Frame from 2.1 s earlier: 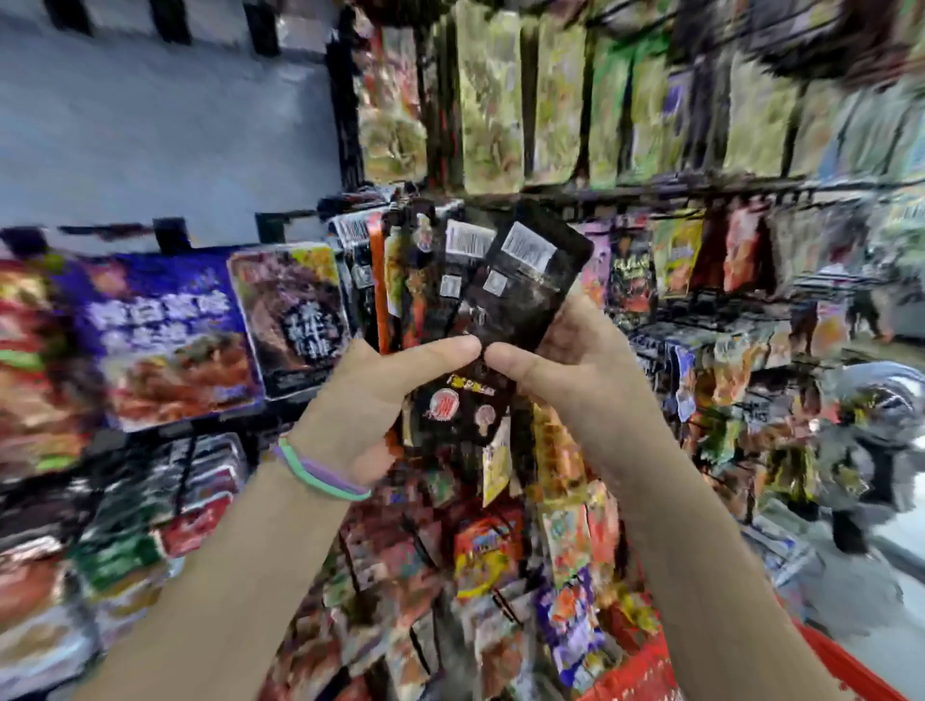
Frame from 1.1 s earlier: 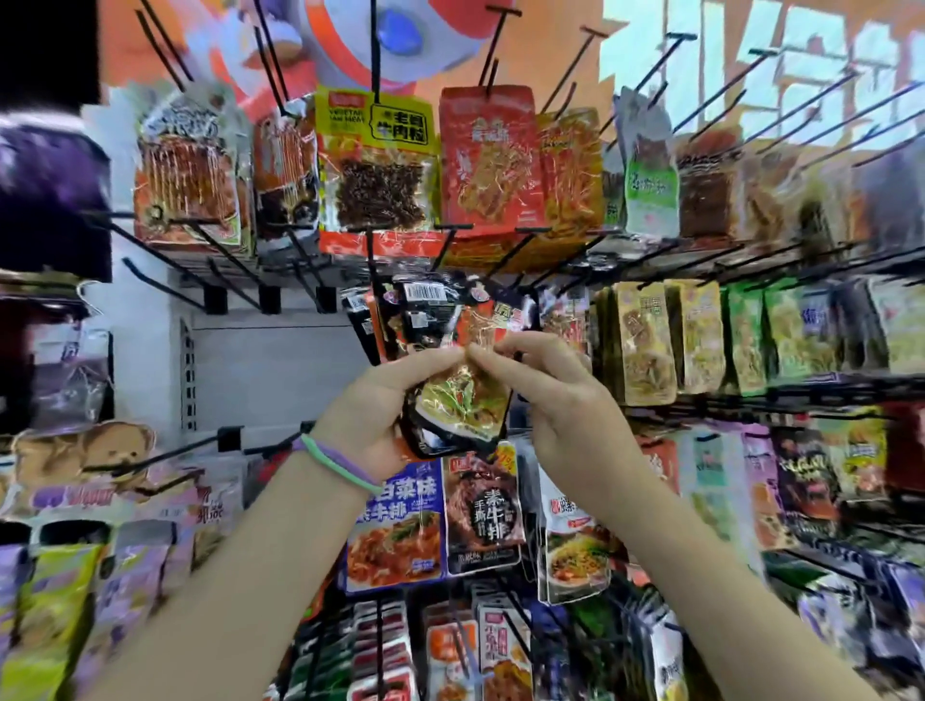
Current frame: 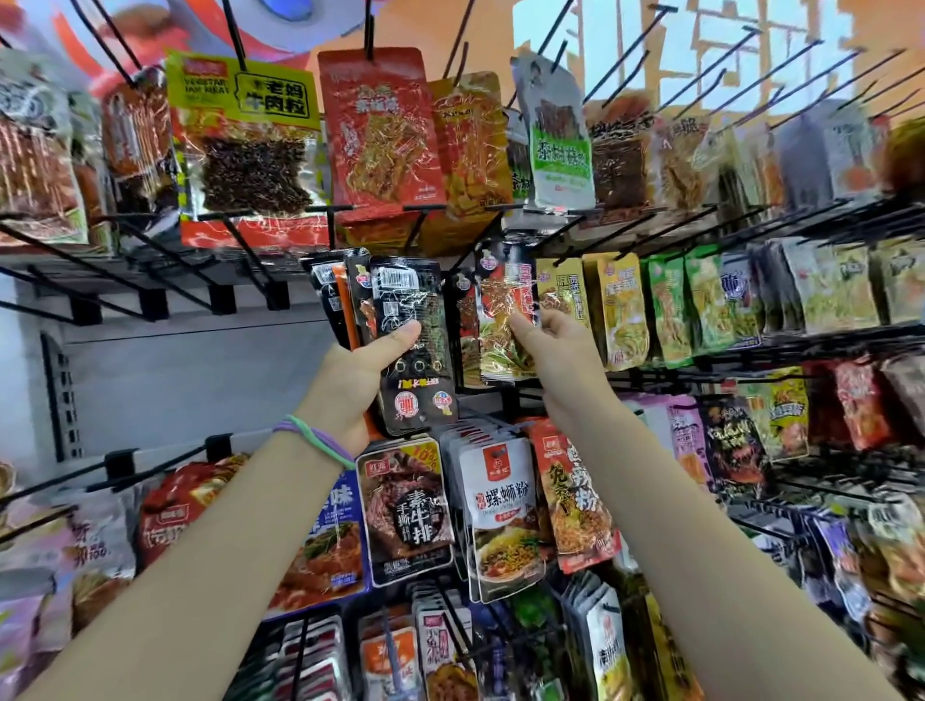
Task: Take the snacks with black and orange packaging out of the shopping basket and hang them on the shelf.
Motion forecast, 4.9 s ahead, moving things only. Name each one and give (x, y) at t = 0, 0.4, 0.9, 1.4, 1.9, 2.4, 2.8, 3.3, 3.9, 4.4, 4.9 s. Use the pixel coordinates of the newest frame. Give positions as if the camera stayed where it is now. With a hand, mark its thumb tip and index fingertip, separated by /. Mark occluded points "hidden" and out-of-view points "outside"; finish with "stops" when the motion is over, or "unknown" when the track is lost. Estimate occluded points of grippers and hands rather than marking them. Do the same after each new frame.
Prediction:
black snack packet: (413, 344) (420, 340) (428, 342) (425, 341) (426, 345) (473, 331) (468, 354) (465, 321) (460, 360) (509, 316) (512, 312)
orange snack packet: (345, 311) (358, 307) (364, 310) (359, 309) (359, 311) (381, 310) (367, 319) (360, 317) (362, 323) (369, 303) (374, 307)
left hand: (433, 319)/(424, 332) (436, 312)/(413, 325) (429, 315)/(401, 324) (425, 315)/(395, 321) (442, 322)/(423, 325) (461, 316)/(456, 329) (445, 336)/(448, 336) (405, 277)/(415, 331) (453, 365)/(452, 357) (444, 320)/(449, 333) (434, 308)/(451, 328)
right hand: (511, 303)/(526, 300) (503, 294)/(515, 295) (505, 300)/(515, 295) (507, 299)/(519, 294) (501, 324)/(529, 313) (469, 348)/(482, 347) (481, 349)/(502, 375) (481, 338)/(473, 312) (465, 325)/(480, 324) (508, 273)/(514, 235) (518, 266)/(514, 234)

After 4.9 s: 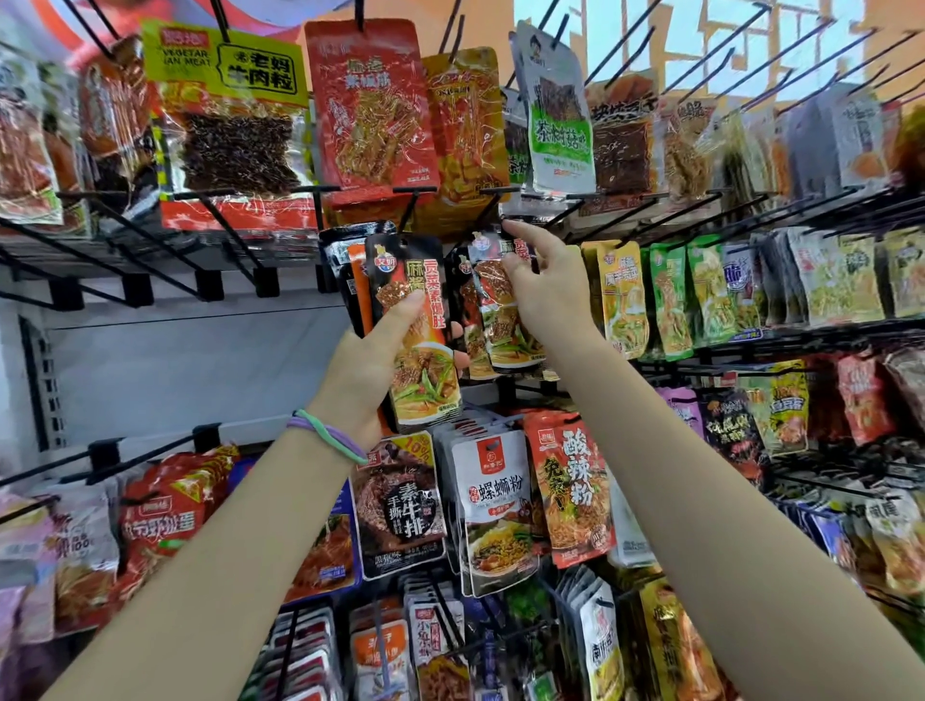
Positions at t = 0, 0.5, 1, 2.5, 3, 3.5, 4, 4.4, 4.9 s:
black snack packet: (413, 330) (417, 330) (446, 337) hidden hidden hidden hidden hidden hidden
black snack packet: hidden hidden (396, 315) (467, 310) (462, 359) (506, 313) (504, 292) (502, 309) (478, 310)
orange snack packet: (361, 293) (366, 294) (373, 306) (375, 334) (389, 312) (393, 329) (398, 328) (402, 329) (415, 339)
black snack packet: hidden hidden hidden (320, 281) (357, 251) (359, 241) (364, 240) (364, 246) (383, 266)
left hand: (425, 295)/(443, 316) (425, 295)/(448, 312) (445, 291)/(450, 316) (432, 344)/(418, 326) (436, 328)/(417, 314) (403, 283)/(427, 313) (410, 281)/(436, 315) (413, 279)/(436, 313) (437, 307)/(436, 303)
right hand: (514, 251)/(510, 218) (492, 277)/(490, 255) (441, 322)/(447, 319) (465, 293)/(491, 283) (426, 364)/(466, 344) (494, 243)/(512, 281) (489, 219)/(506, 259) (485, 246)/(501, 261) (428, 282)/(432, 322)

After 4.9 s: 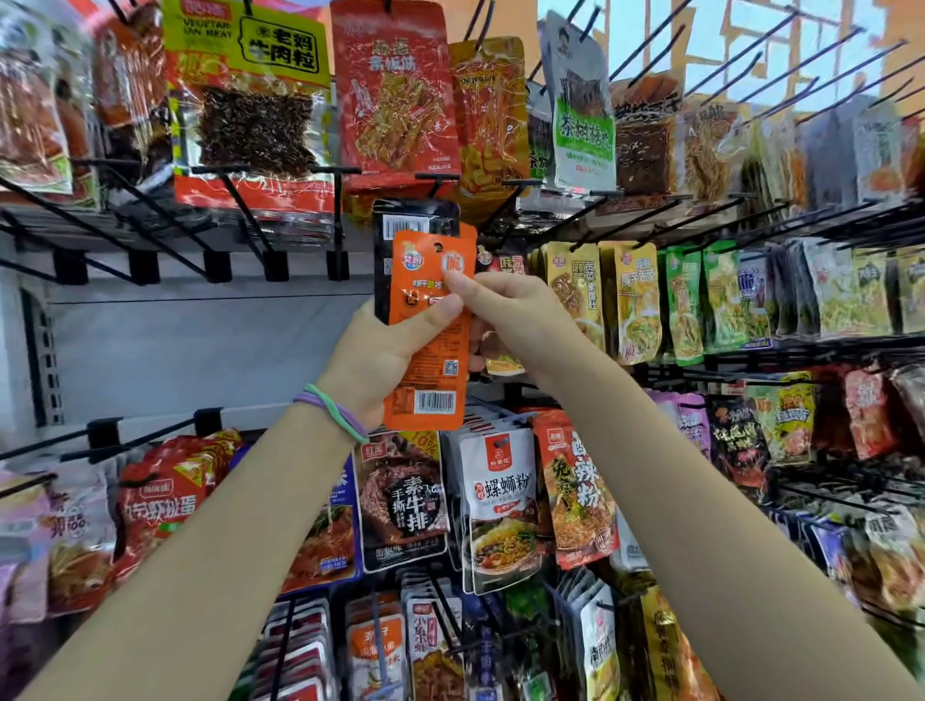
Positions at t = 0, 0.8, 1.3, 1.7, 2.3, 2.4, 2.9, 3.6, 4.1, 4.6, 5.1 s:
orange snack packet: (431, 330) (390, 294) (397, 321) (426, 320) (433, 312) (428, 313) (399, 302) (399, 302) (399, 302) (399, 302) hidden
black snack packet: (402, 253) (320, 295) (290, 307) (311, 310) (314, 302) (315, 305) (407, 317) (451, 284) (365, 343) (383, 374) (478, 327)
orange snack packet: hidden (375, 403) (355, 409) (364, 405) (301, 304) (299, 300) (338, 312) (432, 327) (391, 323) (360, 313) (395, 324)
left hand: (457, 298)/(453, 294) (388, 298)/(387, 301) (386, 303)/(381, 292) (365, 287)/(354, 272) (359, 300)/(338, 274) (363, 303)/(341, 281) (358, 291)/(361, 281) (419, 276)/(451, 298) (414, 276)/(440, 309) (418, 320)/(403, 310) (425, 290)/(405, 289)
right hand: (447, 272)/(448, 313) (409, 306)/(409, 286) (394, 307)/(426, 257) (436, 288)/(433, 245) (440, 273)/(437, 236) (439, 282)/(430, 259) (447, 274)/(465, 288) (467, 284)/(434, 288) (436, 316)/(429, 288) (427, 376)/(455, 366) (521, 303)/(525, 300)

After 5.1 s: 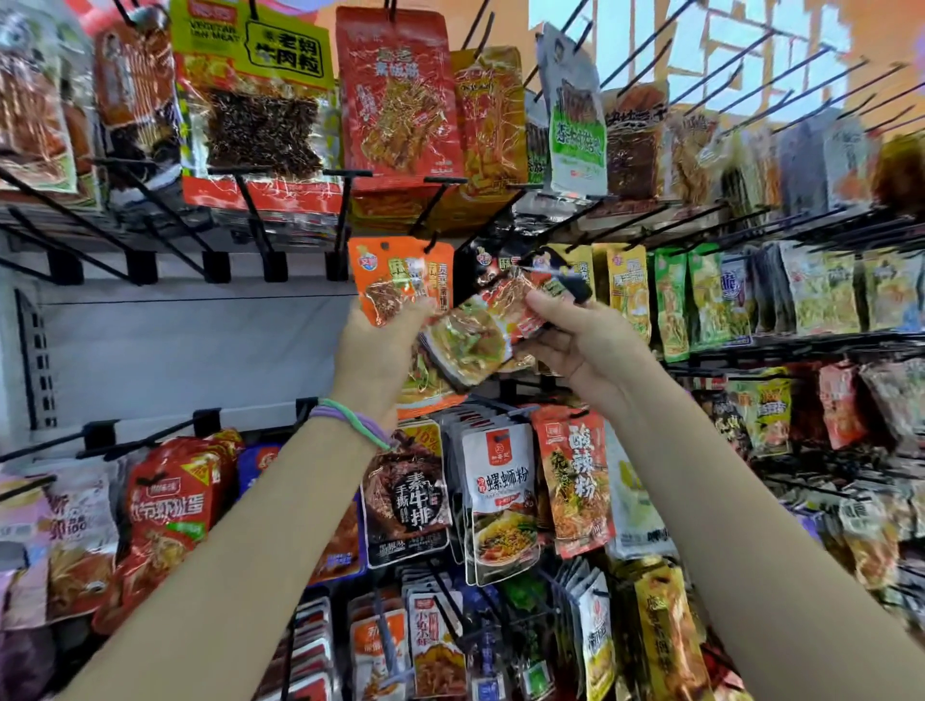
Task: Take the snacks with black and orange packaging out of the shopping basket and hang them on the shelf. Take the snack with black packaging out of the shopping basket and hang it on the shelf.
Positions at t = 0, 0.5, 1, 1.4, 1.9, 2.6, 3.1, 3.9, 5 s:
black snack packet: (499, 321) (526, 296) (522, 298) (512, 308) (506, 323) stops
orange snack packet: (405, 321) (427, 315) (423, 309) (440, 309) (446, 322) (439, 312) (426, 317) hidden hidden
left hand: (436, 289)/(412, 288) (443, 301)/(439, 288) (438, 298)/(434, 286) (457, 299)/(452, 290) (425, 262)/(428, 278) (411, 250)/(414, 279) (417, 330)/(416, 269) outside outside
right hand: (525, 301)/(528, 298) (533, 223)/(534, 268) (531, 232)/(532, 267) (529, 238)/(536, 253) (457, 252)/(452, 276) (446, 237)/(446, 268) (436, 316)/(445, 275) outside outside

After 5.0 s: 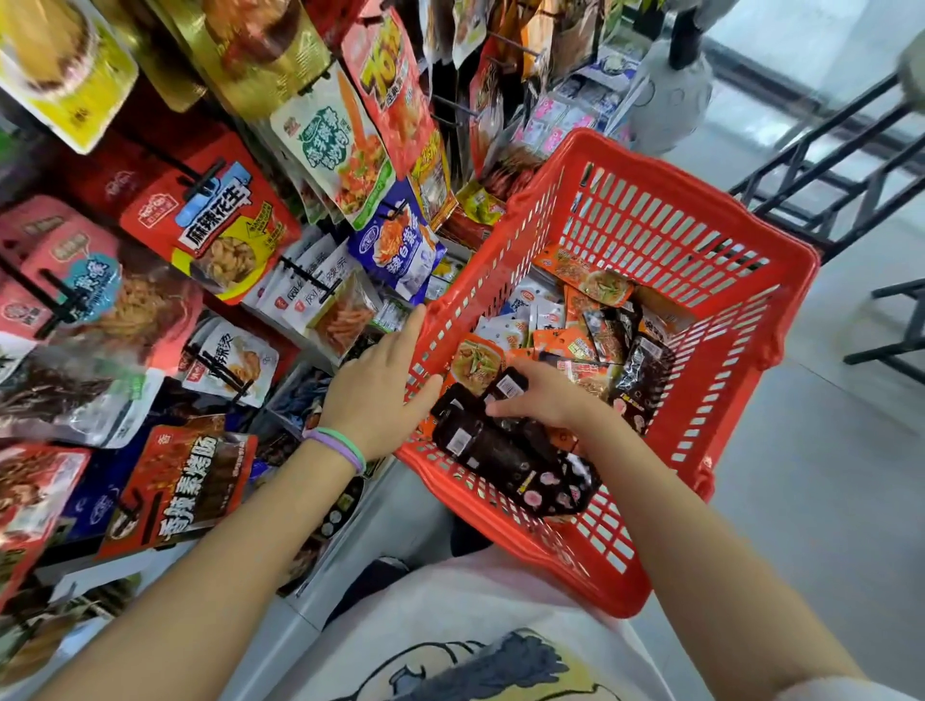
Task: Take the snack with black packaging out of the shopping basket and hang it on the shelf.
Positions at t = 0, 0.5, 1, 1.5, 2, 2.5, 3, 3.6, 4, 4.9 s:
bunch of black snack packets: (491, 441) (507, 397) (511, 346) (514, 361) (423, 322) (375, 269) hidden hidden hidden hidden
black snack packet: hidden hidden (551, 298) (521, 304) (577, 292) (474, 345) hidden hidden hidden hidden
black snack packet: hidden hidden hidden hidden (467, 362) (411, 368) hidden hidden hidden hidden
left hand: (439, 372)/(419, 301) (442, 372)/(418, 302) (504, 350)/(504, 323) (536, 371)/(525, 340) (468, 328)/(437, 303) (433, 254)/(398, 255) unknown
right hand: (487, 407)/(511, 352) (499, 379)/(510, 347) (532, 330)/(545, 289) (538, 312)/(547, 304) (601, 312)/(610, 296) (463, 315)/(468, 333) unknown

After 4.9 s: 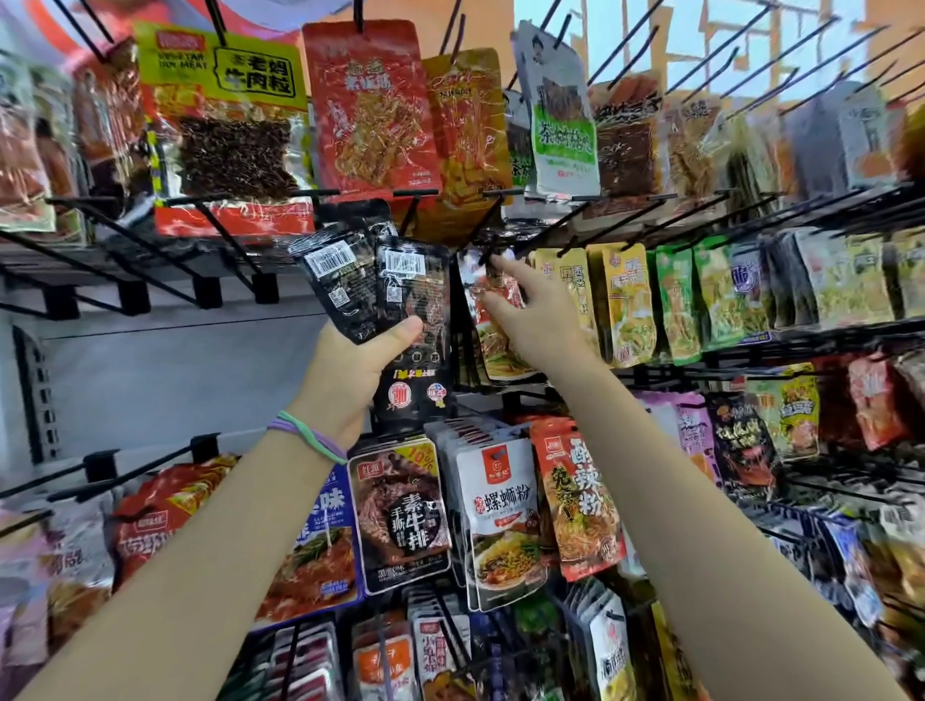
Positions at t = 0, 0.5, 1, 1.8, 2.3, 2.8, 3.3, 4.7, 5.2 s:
bunch of black snack packets: (358, 296) (338, 321) (299, 322) (315, 306) (340, 327) (383, 316) (398, 322) (320, 334) (361, 325)
black snack packet: (499, 315) (476, 307) (476, 307) (476, 307) hidden hidden hidden hidden hidden
black snack packet: (413, 335) (419, 336) (345, 357) (386, 348) (446, 325) (500, 319) (502, 315) (481, 299) hidden
black snack packet: hidden hidden hidden (309, 322) (343, 350) (386, 338) (401, 345) (400, 360) (479, 330)
left hand: (417, 326)/(413, 306) (363, 306)/(374, 318) (353, 314)/(362, 343) (364, 350)/(346, 325) (368, 301)/(351, 307) (404, 294)/(391, 292) (420, 315)/(411, 304) (387, 367)/(365, 342) (383, 311)/(383, 321)
right hand: (484, 295)/(488, 265) (431, 318)/(446, 338) (370, 349)/(356, 321) (407, 358)/(440, 342) (445, 324)/(449, 308) (493, 240)/(505, 289) (499, 258)/(516, 267) (406, 320)/(439, 304) (475, 276)/(481, 290)

